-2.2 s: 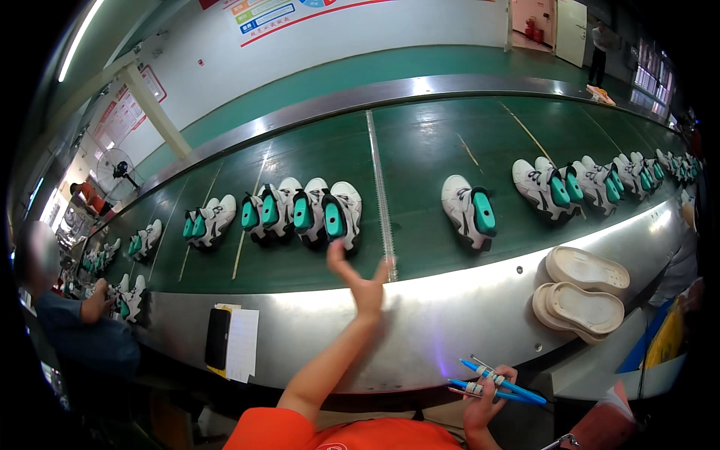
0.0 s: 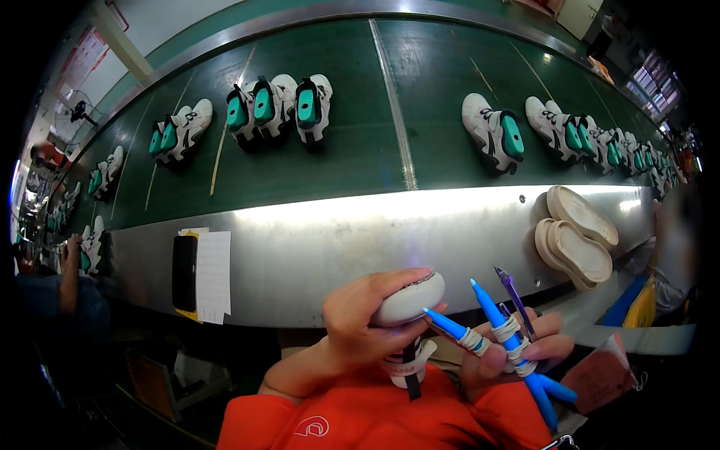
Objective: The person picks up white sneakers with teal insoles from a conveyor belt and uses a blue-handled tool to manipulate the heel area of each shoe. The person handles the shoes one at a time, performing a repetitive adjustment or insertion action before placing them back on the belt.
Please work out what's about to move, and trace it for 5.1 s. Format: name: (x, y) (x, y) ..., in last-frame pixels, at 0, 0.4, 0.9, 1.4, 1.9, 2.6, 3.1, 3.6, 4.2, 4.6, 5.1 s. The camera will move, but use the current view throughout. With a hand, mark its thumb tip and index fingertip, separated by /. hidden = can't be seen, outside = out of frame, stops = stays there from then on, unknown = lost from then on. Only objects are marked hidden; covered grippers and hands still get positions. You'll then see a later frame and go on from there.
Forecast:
white sneaker with teal insert: (406, 324) (397, 299) (367, 285) (361, 293) (355, 297) (351, 281) (349, 270) (347, 273) (387, 181) (384, 111) (384, 111)
white sneaker with teal insert: (313, 108) (313, 108) (313, 108) (313, 108) (313, 108) (313, 108) (313, 108) (313, 108) (313, 108) (308, 105) (301, 238)
bunch of blue pen marking tools: (509, 341) (542, 329) (495, 316) (504, 333) (453, 382) (443, 386) (425, 342) (497, 315) (481, 294) (461, 298) (454, 309)
left hand: (430, 309)/(421, 272) (421, 269)/(404, 230) (360, 315)/(323, 269) (377, 357)/(372, 292) (378, 354)/(368, 278) unknown
right hand: (472, 344)/(528, 344) (544, 328)/(566, 321) (520, 296)/(499, 304) (537, 323)/(504, 319) (481, 394)/(450, 372) (468, 402)/(440, 378) (386, 362)/(407, 326) (553, 312)/(512, 295) (500, 284)/(486, 284) (475, 288)/(462, 282) (440, 306)/(455, 288)

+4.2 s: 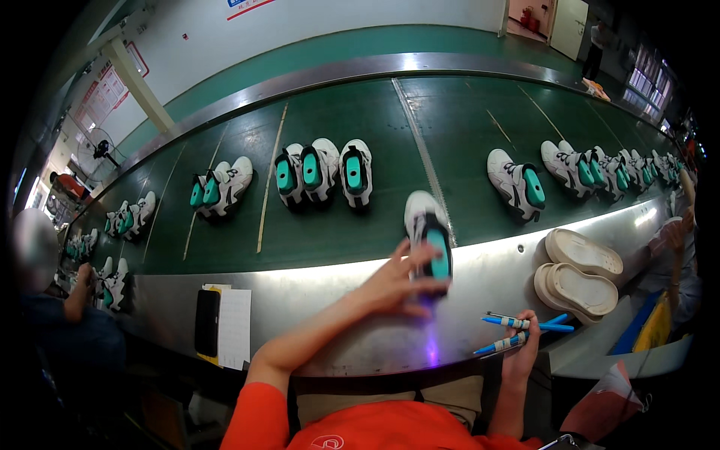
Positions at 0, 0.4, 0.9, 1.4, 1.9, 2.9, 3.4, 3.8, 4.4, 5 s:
white sneaker with teal insert: (429, 240) (422, 174) stops
white sneaker with teal insert: (356, 173) (349, 170) (360, 296) (367, 301) (373, 369) (379, 370) (359, 326) (349, 342) (328, 356) (322, 358)
bunch of blue pen marking tools: (519, 330) (502, 336) (497, 346) (495, 349) (486, 406) (444, 405) (473, 373) (463, 363) (450, 406) (375, 429)
left hand: (424, 311)/(444, 284) (363, 188)/(331, 162) (369, 341)/(338, 298) (376, 249)/(369, 247) (400, 353)/(380, 322) (401, 363)/(385, 333) (362, 276)/(340, 259) (346, 404)/(366, 411) (344, 403)/(328, 344) (335, 405)/(312, 347)
right hand: (535, 318)/(522, 320) (513, 326)/(501, 321) (485, 345)/(497, 328) (479, 349)/(499, 332) (469, 409)/(504, 402) (409, 411)/(471, 421) (491, 367)/(480, 359) (482, 344)/(464, 355) (498, 409)/(451, 395) outside/(373, 422)

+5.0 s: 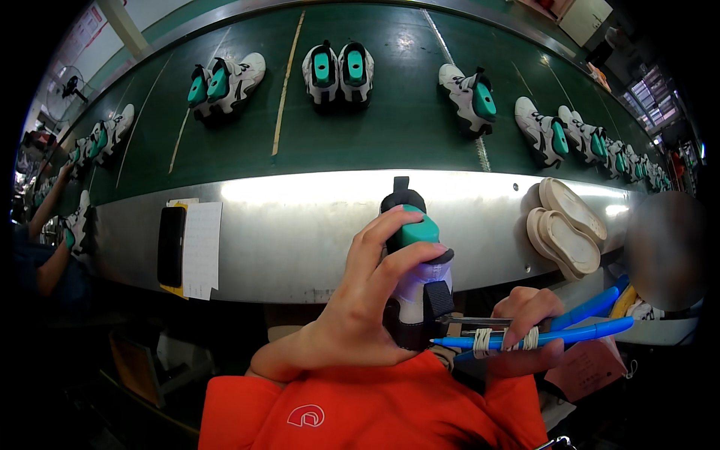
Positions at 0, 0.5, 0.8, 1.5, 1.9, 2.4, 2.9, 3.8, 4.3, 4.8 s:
white sneaker with teal insert: (417, 270) (409, 269) (398, 252) (372, 272) (398, 235) (437, 88) stops
white sneaker with teal insert: (356, 74) (356, 74) (356, 74) (356, 74) (356, 74) (356, 74) (351, 133) (340, 227) (354, 295) (349, 294)
bunch of blue pen marking tools: (523, 337) (518, 337) (540, 321) (522, 255) (501, 275) (477, 263) (476, 260) (485, 296) (484, 355) (451, 355)
left hand: (434, 328)/(444, 250) (424, 329)/(432, 249) (422, 310)/(417, 203) (390, 326)/(372, 253) (384, 300)/(403, 309) (375, 96)/(341, 79) (335, 149)/(329, 120) (357, 172)/(335, 158) (386, 286)/(384, 247) (375, 290)/(373, 249)
right hand: (569, 352)/(507, 334) (559, 351)/(500, 336) (514, 361)/(491, 323) (549, 234)/(520, 244) (517, 265)/(501, 264) (491, 254)/(470, 253) (491, 251)/(470, 248) (475, 288)/(500, 282) (460, 356)/(493, 354) (427, 360)/(478, 361)

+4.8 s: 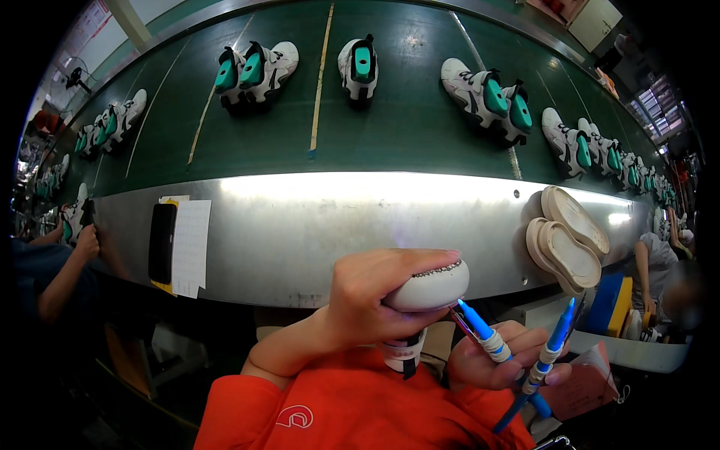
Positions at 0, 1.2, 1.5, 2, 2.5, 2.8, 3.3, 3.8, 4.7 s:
white sneaker with teal insert: (416, 306) (357, 260) (355, 282) (349, 303) (354, 310) (352, 310) (349, 268) (341, 313) (408, 98)
bunch of blue pen marking tools: (524, 360) (497, 322) (484, 320) (510, 352) (477, 412) (468, 413) (489, 378) (518, 304) (457, 281)
left hand: (443, 301)/(451, 259) (367, 208)/(345, 192) (351, 346)/(344, 332) (366, 357)/(353, 303) (378, 368)/(367, 288) (374, 371)/(365, 288) (370, 332)/(351, 206) (352, 376)/(349, 333) (379, 93)/(337, 63)
right hand: (506, 367)/(543, 363) (527, 315)/(493, 310) (507, 312)/(473, 308) (550, 348)/(494, 345) (507, 447)/(456, 396) (490, 448)/(446, 401) (374, 392)/(404, 355) (554, 290)/(523, 291) (472, 268)/(453, 273)

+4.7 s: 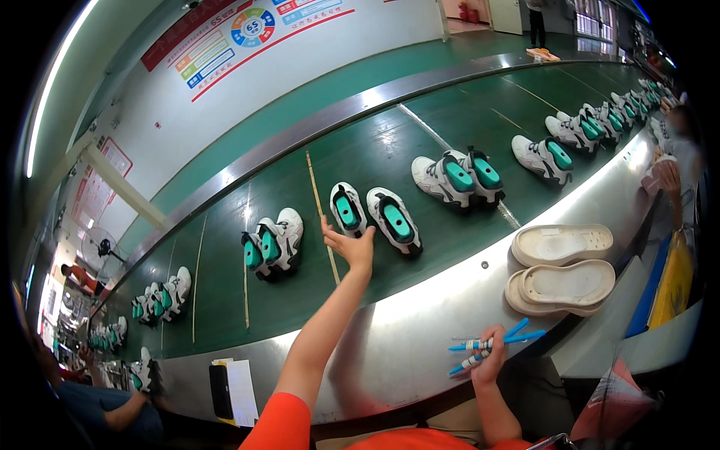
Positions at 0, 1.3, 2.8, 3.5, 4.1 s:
white sneaker with teal insert: (348, 210) (361, 351) (360, 418) (340, 390) (303, 411)
bunch of blue pen marking tools: (492, 345) (474, 356) (402, 449) (453, 407) (405, 449)
left hand: (370, 225)/(327, 217) (345, 308)/(340, 309) (377, 416)/(357, 395) (347, 387)/(322, 354) (325, 439)/(298, 405)
right hand: (500, 329)/(487, 340) (458, 358)/(470, 342) outside (471, 393)/(453, 398) outside/(416, 439)

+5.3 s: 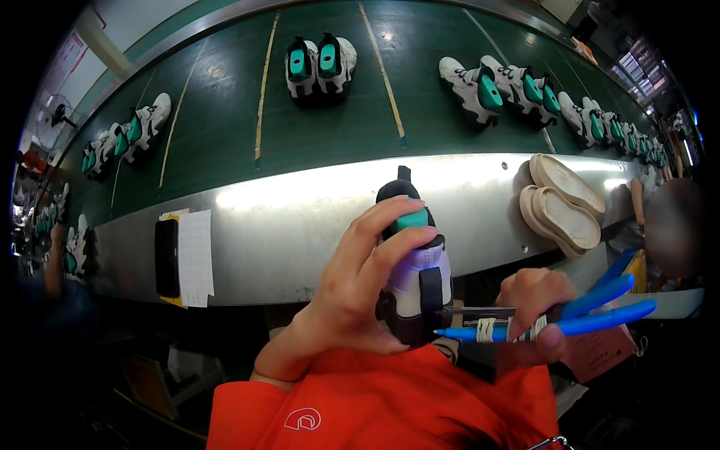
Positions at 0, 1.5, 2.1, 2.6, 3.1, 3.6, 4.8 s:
white sneaker with teal insert: (413, 264) (395, 238) (447, 90) stops
white sneaker with teal insert: (335, 64) (335, 64) (335, 64) (339, 62) (303, 203) (310, 237) (295, 284)
bunch of blue pen marking tools: (540, 323) (509, 273) (471, 239) (468, 234) (468, 228) (478, 224) (473, 330)
left hand: (429, 312)/(432, 232) (367, 298)/(387, 313) (432, 132)/(414, 97) (346, 85)/(314, 72) (306, 238)/(277, 192) (331, 277)/(295, 229) (352, 266)/(332, 228)
right hand: (539, 338)/(514, 328) (526, 257)/(512, 267) (485, 223)/(473, 233) (480, 216)/(469, 228) (483, 209)/(472, 216) (485, 209)/(477, 208) (457, 320)/(489, 326)

